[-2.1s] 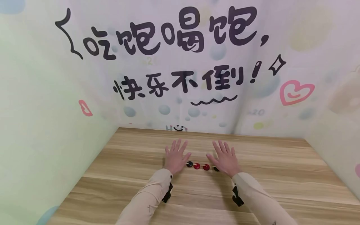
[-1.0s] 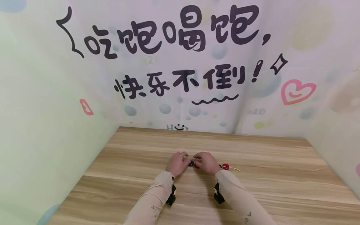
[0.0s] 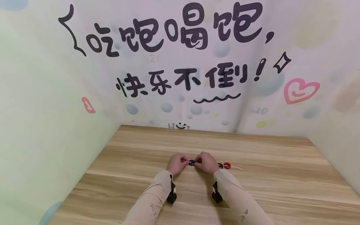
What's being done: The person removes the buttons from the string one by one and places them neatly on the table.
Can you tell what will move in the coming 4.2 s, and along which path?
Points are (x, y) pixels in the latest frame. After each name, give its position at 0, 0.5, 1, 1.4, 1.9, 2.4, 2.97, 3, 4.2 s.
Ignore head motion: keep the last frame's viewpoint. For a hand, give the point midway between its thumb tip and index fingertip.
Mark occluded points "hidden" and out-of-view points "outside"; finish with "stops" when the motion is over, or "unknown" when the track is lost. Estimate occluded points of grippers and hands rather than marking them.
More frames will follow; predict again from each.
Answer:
yellow string: (223, 166) (223, 166) (223, 165) (224, 165) (223, 165) (224, 166) (224, 166) (224, 166) (231, 167)
left hand: (188, 162) (190, 159) (191, 157) (190, 158) (190, 159) (191, 155) (191, 157) (192, 156) (195, 157)

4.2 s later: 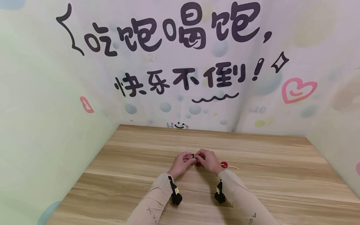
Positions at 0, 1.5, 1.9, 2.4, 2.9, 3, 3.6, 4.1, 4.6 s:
dark blue button: (193, 156) (174, 157) stops
yellow string: (229, 166) (196, 157) stops
left hand: (193, 156) (175, 158) (176, 159) (177, 157) (193, 159) (193, 159) (195, 157) (191, 156) (195, 159)

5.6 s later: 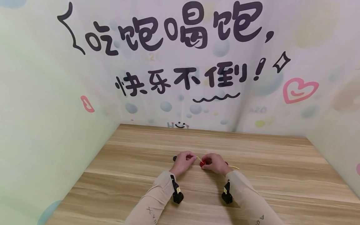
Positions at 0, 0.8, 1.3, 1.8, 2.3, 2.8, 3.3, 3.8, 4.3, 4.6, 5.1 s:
red button: (202, 164) (203, 163) (203, 163) (203, 165) (202, 164) (203, 161) (202, 162) (204, 159) (204, 158) (202, 158) (199, 157)

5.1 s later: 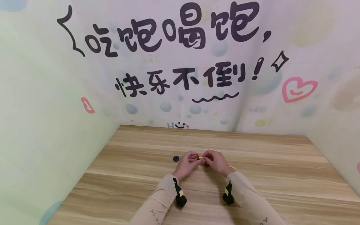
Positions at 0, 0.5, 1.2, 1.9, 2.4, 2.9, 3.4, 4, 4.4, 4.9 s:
red button: (198, 157) (191, 155) (182, 154) (170, 155) (170, 157) stops
left hand: (198, 157) (192, 156) (183, 155) (172, 156) (171, 158) (171, 158) (173, 155) (196, 157) (202, 161) (201, 156)

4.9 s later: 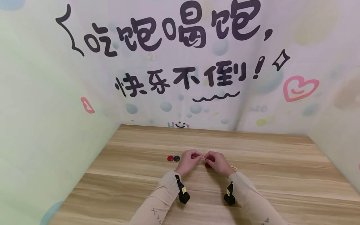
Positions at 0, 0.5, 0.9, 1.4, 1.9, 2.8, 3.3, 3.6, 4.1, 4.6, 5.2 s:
right hand: (204, 160) (205, 160) (203, 158) (204, 159) (207, 163) (207, 164) (207, 166) (208, 167) (209, 167) (208, 162) (209, 162)

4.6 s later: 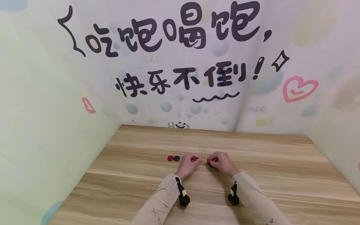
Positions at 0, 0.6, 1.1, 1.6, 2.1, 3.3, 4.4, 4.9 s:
red button: (209, 162) (209, 162) (209, 160) (209, 160) (208, 160) (202, 156) (182, 153) (176, 150)
left hand: (201, 159) (203, 158) (203, 159) (204, 159) (202, 158) (204, 157) (183, 153) (177, 151)

